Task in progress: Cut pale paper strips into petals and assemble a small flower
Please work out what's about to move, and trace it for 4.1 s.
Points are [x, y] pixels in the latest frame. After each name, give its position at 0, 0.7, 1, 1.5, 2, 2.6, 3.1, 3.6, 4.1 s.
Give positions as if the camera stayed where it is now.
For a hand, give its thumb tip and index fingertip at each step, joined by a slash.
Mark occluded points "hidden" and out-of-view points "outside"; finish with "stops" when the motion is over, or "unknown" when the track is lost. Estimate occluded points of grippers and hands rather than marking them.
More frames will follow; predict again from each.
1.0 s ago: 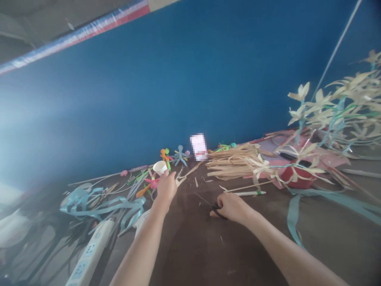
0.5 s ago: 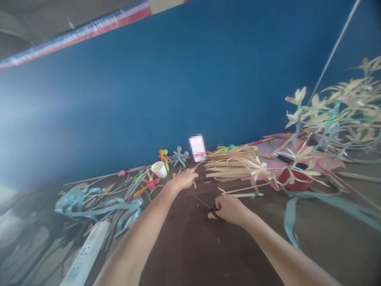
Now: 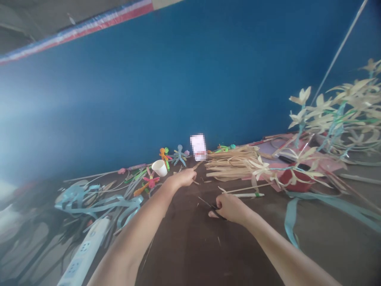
right hand: [212, 214]/[222, 212] [207, 207]/[215, 207] [209, 209]/[216, 208] [208, 211]/[217, 208] [207, 210]/[218, 207] [207, 211]/[219, 208] [207, 212]/[219, 209] [207, 210]/[218, 209] [209, 209]/[219, 209]

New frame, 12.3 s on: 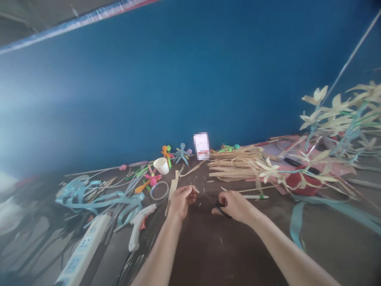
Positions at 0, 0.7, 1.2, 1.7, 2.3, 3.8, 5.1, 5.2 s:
black-handled scissors: [216, 205] [217, 203] [217, 203] [218, 203] [218, 203] [219, 191] [216, 197] [214, 200]
small pale paper petal: [195, 189] [196, 189] [198, 190] [198, 192] [199, 194] [210, 199] [198, 186] [197, 186]
left hand: [192, 188]/[194, 188] [193, 187]/[195, 189] [195, 189]/[196, 191] [196, 189]/[197, 191] [196, 190]/[197, 192] [209, 199]/[210, 200] [200, 192]/[200, 189] [200, 192]/[199, 188]
right hand: [214, 210]/[225, 207] [216, 209]/[225, 206] [216, 210]/[225, 207] [217, 210]/[227, 207] [216, 210]/[227, 207] [216, 201]/[219, 195] [214, 205]/[220, 202] [214, 207]/[219, 204]

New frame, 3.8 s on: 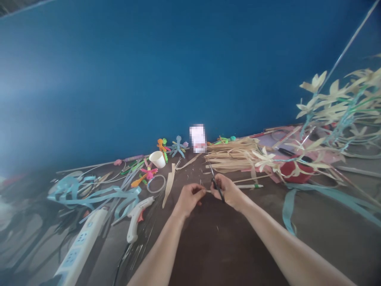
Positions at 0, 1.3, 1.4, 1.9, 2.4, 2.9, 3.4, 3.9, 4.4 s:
black-handled scissors: [215, 183] [212, 189] [210, 191] [209, 192] [209, 194] [209, 194] [211, 194] [212, 196] [214, 196]
small pale paper petal: [207, 191] [194, 178] [194, 178] [193, 179] [192, 180] [193, 182] [195, 183] [195, 184] [195, 186]
left hand: [205, 191]/[206, 191] [196, 184]/[196, 181] [196, 184]/[195, 181] [195, 181]/[196, 184] [192, 181]/[192, 182] [192, 182]/[192, 182] [192, 182]/[192, 182] [192, 185]/[192, 184] [192, 186]/[193, 185]
right hand: [212, 192]/[215, 186] [210, 196]/[216, 193] [210, 198]/[215, 195] [210, 199]/[217, 198] [207, 202]/[217, 199] [209, 201]/[218, 199] [210, 202]/[219, 199] [212, 203]/[221, 201] [214, 203]/[224, 202]

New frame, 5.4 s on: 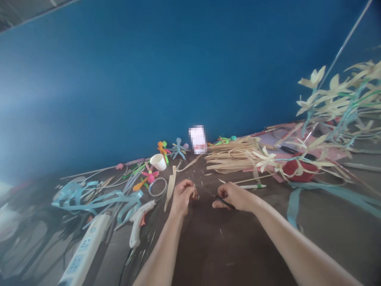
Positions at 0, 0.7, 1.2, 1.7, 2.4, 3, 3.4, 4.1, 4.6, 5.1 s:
black-handled scissors: [217, 197] [217, 198] [217, 198] [223, 184] [230, 168] [231, 168] [230, 168] [224, 174] [225, 174] [220, 181]
small pale paper petal: [195, 189] [194, 188] [194, 188] [195, 188] [198, 188] hidden hidden [201, 175] stops
wide pale paper strip: [171, 186] [171, 186] [171, 186] [171, 186] [171, 186] [171, 186] [171, 186] [170, 189] [184, 173] [202, 183]
slim pale paper petal: [222, 181] [222, 181] [222, 181] [222, 181] [222, 181] [223, 182] [216, 177] [208, 175] stops
left hand: [194, 189]/[194, 188] [193, 189]/[194, 188] [193, 190]/[194, 189] [195, 186]/[195, 187] [199, 186]/[200, 185] [222, 181]/[226, 182] [216, 179]/[217, 180] [173, 174]/[170, 173] [184, 175]/[187, 174] [201, 189]/[200, 184]
right hand: [216, 205]/[226, 203] [216, 205]/[226, 202] [217, 205]/[227, 202] [218, 188]/[226, 189] [223, 173]/[229, 175] [224, 172]/[229, 175] [223, 173]/[229, 176] [219, 179]/[225, 183] [218, 181]/[218, 180] [213, 192]/[215, 186]

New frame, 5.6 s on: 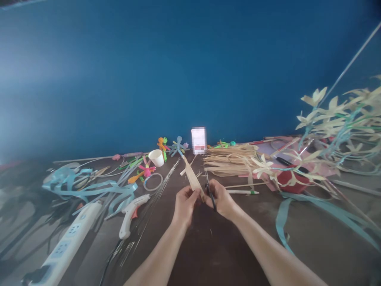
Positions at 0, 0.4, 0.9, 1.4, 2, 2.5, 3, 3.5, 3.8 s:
black-handled scissors: [209, 189] [208, 189] [207, 197] [212, 205] [212, 204] [211, 202] [210, 201] [205, 197] [201, 190]
wide pale paper strip: [193, 178] [191, 181] [187, 179] [185, 180] [188, 181] [192, 179] [192, 179] [195, 182] [195, 179]
left hand: [200, 190]/[200, 192] [196, 189]/[197, 192] [188, 186]/[190, 188] [183, 186]/[186, 185] [182, 184]/[188, 186] [187, 194]/[190, 186] [187, 194]/[191, 183] [184, 190]/[187, 180] [178, 183]/[178, 176]
right hand: [201, 198]/[209, 193] [203, 200]/[209, 195] [204, 205]/[208, 201] [212, 216]/[220, 209] [212, 216]/[221, 209] [211, 212]/[219, 207] [210, 211]/[219, 206] [204, 206]/[214, 201] [201, 194]/[210, 191]

